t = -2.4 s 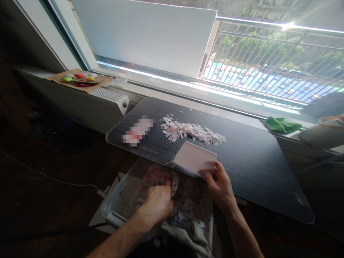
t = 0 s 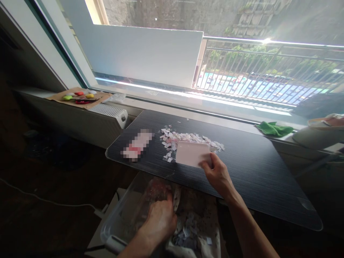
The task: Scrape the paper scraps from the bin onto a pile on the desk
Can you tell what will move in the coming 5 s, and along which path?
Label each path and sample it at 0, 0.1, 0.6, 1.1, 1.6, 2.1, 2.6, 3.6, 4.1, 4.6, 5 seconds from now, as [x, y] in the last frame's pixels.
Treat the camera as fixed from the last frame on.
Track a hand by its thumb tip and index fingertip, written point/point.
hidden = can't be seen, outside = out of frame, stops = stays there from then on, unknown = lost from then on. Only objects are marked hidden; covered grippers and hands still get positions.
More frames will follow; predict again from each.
pale pink plastic scraper: [193, 154] [197, 152] [185, 154] [194, 153] [189, 153] [198, 155] [199, 156] [199, 159] [198, 163] [206, 165] [209, 163]
left hand: [170, 214]/[170, 191] [171, 214]/[170, 191] [171, 215]/[170, 192] [171, 214]/[170, 192] [171, 214]/[170, 194] [172, 214]/[170, 195] [171, 214]/[170, 198] [171, 213]/[170, 198] [171, 213]/[170, 201] [170, 213]/[170, 195] [171, 213]/[170, 196]
right hand: [203, 161]/[202, 158] [204, 161]/[204, 158] [198, 162]/[196, 158] [205, 163]/[204, 159] [201, 161]/[198, 156] [209, 164]/[207, 158] [211, 165]/[208, 158] [213, 169]/[209, 162] [211, 172]/[208, 166] [221, 175]/[217, 168] [223, 173]/[220, 167]

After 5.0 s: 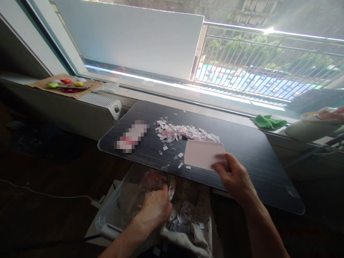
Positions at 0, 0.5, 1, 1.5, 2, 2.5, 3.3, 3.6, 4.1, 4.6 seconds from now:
pale pink plastic scraper: [204, 155] [199, 156] [207, 154] [209, 159] [204, 164] [212, 166] [219, 163] [204, 171] [200, 155] [193, 156]
fabric-lined bin with paper scraps: [188, 214] [188, 214] [187, 214] [183, 211] [181, 210] [181, 209] [191, 219] [202, 227] [202, 223] [201, 223]
clear plastic tub: [130, 203] [130, 204] [129, 204] [124, 204] [123, 204] [123, 204] [131, 205] [143, 208] stops
left hand: [166, 202]/[166, 187] [166, 202]/[166, 187] [166, 203]/[165, 190] [159, 199]/[160, 191] [158, 198]/[159, 192] [158, 198]/[159, 192] [168, 203]/[168, 193] [177, 211]/[177, 192] [178, 211]/[178, 192] [178, 211]/[177, 188]
right hand: [218, 165]/[215, 158] [213, 164]/[210, 159] [219, 160]/[217, 154] [221, 168]/[220, 162] [217, 172]/[215, 168] [223, 175]/[222, 170] [226, 174]/[228, 170] [214, 180]/[215, 175] [206, 166]/[207, 162] [201, 168]/[201, 163]

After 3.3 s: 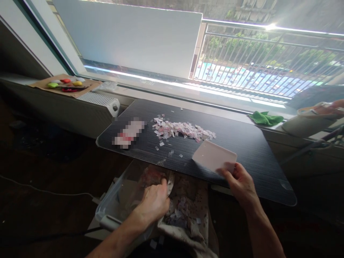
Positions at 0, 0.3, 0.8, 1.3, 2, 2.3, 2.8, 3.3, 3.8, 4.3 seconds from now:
pale pink plastic scraper: [214, 158] [199, 165] [195, 150] [189, 151] [192, 164] [192, 162] [202, 162] [195, 159] [181, 139] [181, 142]
fabric-lined bin with paper scraps: [186, 211] [197, 218] [197, 215] stops
clear plastic tub: [129, 199] [140, 201] [140, 200] [140, 200] [141, 201] [141, 201] [141, 200] [140, 201] stops
left hand: [165, 197]/[165, 187] [173, 204]/[173, 186] [174, 204]/[174, 187] [174, 204]/[174, 183] [174, 203]/[174, 184] [173, 203]/[174, 184] [173, 203]/[174, 185] [173, 203]/[174, 185] [172, 205]/[172, 186] [172, 208]/[171, 185]
right hand: [220, 168]/[223, 164] [208, 174]/[209, 169] [201, 160]/[202, 157] [196, 162]/[196, 158] [202, 174]/[203, 170] [203, 170]/[203, 166] [209, 172]/[209, 168] [205, 169]/[205, 165] [190, 148]/[191, 147] [192, 149]/[191, 147]

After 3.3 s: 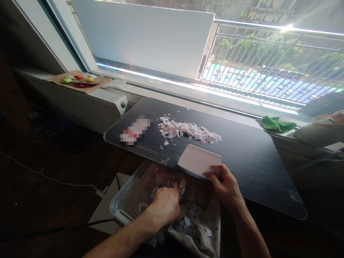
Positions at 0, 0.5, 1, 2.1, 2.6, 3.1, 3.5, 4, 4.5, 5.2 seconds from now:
pale pink plastic scraper: [199, 161] [185, 139] [185, 142] [204, 145] [207, 147] [207, 149] [208, 151] [210, 151] [179, 129] [179, 139]
fabric-lined bin with paper scraps: [197, 216] [196, 215] [196, 218] [182, 204] [183, 203] [183, 203] [183, 205] [182, 205] [183, 202] [184, 203]
clear plastic tub: [142, 198] [141, 197] [140, 199] [128, 189] [129, 188] [127, 190] [127, 189] [127, 190] [128, 191] [129, 191]
left hand: [174, 203]/[176, 185] [173, 204]/[174, 186] [173, 208]/[174, 185] [159, 194]/[161, 179] [160, 194]/[161, 178] [159, 193]/[161, 184] [160, 192]/[162, 186] [160, 192]/[162, 185] [161, 195]/[162, 174] [162, 196]/[163, 175]
right hand: [209, 172]/[209, 167] [195, 149]/[196, 148] [197, 151]/[196, 148] [215, 157]/[214, 153] [219, 159]/[216, 153] [219, 157]/[216, 154] [219, 160]/[216, 156] [221, 161]/[219, 157] [189, 141]/[188, 137] [189, 149]/[189, 146]

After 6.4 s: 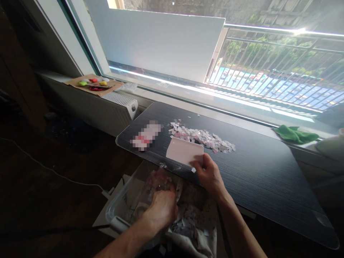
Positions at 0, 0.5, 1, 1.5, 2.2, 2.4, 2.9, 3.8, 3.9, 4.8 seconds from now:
pale pink plastic scraper: [185, 153] [181, 159] [223, 164] [214, 164] [219, 165] [219, 165] [219, 165] [219, 165] [219, 165] [217, 169]
fabric-lined bin with paper scraps: [195, 216] [194, 218] [186, 216] [181, 214] [181, 215] [180, 214] [182, 214] stops
clear plastic tub: [138, 199] [138, 199] [130, 199] [122, 202] [119, 205] [119, 204] [123, 200] [123, 200] [123, 200] [126, 200]
left hand: [172, 206]/[172, 183] [173, 206]/[172, 186] [163, 201]/[164, 190] [156, 201]/[158, 190] [155, 203]/[157, 191] [156, 204]/[157, 190] [158, 202]/[159, 187] [159, 201]/[159, 187] [159, 202]/[160, 189] [161, 200]/[162, 191]
right hand: [194, 163]/[194, 162] [193, 169]/[192, 167] [233, 176]/[231, 171] [226, 174]/[223, 168] [222, 172]/[220, 162] [191, 173]/[187, 167] [193, 167]/[191, 167] [202, 156]/[198, 154] [201, 158]/[195, 157] [218, 179]/[222, 161]

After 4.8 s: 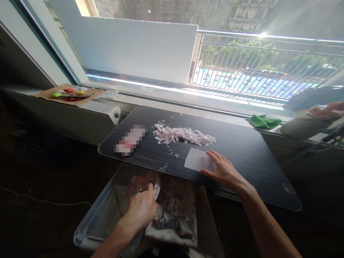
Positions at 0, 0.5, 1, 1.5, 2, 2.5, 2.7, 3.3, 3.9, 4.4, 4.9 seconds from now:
pale pink plastic scraper: [200, 161] [202, 163] [190, 159] [192, 151] [177, 154] [181, 160] [180, 157] [175, 164] [176, 161] [202, 144] [208, 144]
fabric-lined bin with paper scraps: [174, 211] [174, 210] [171, 207] [178, 213] [193, 219] [194, 219] [194, 219] [194, 219] [194, 219] [190, 214] [186, 211]
clear plastic tub: [114, 208] [115, 204] [112, 205] [119, 206] [136, 208] [137, 207] [137, 207] [137, 208] [138, 207] [131, 207] [132, 200]
left hand: [151, 201]/[152, 192] [151, 200]/[151, 193] [148, 199]/[148, 193] [155, 202]/[157, 190] [170, 209]/[170, 193] [172, 209]/[170, 190] [172, 209]/[171, 191] [171, 209]/[170, 188] [171, 209]/[170, 187] [166, 208]/[166, 188] [161, 204]/[162, 188]
right hand: [203, 170]/[205, 154] [209, 161]/[209, 151] [197, 155]/[195, 149] [200, 150]/[199, 144] [188, 149]/[186, 143] [189, 157]/[188, 152] [188, 153]/[187, 149] [185, 160]/[182, 155] [185, 159]/[182, 154] [211, 148]/[208, 143] [216, 146]/[212, 141]

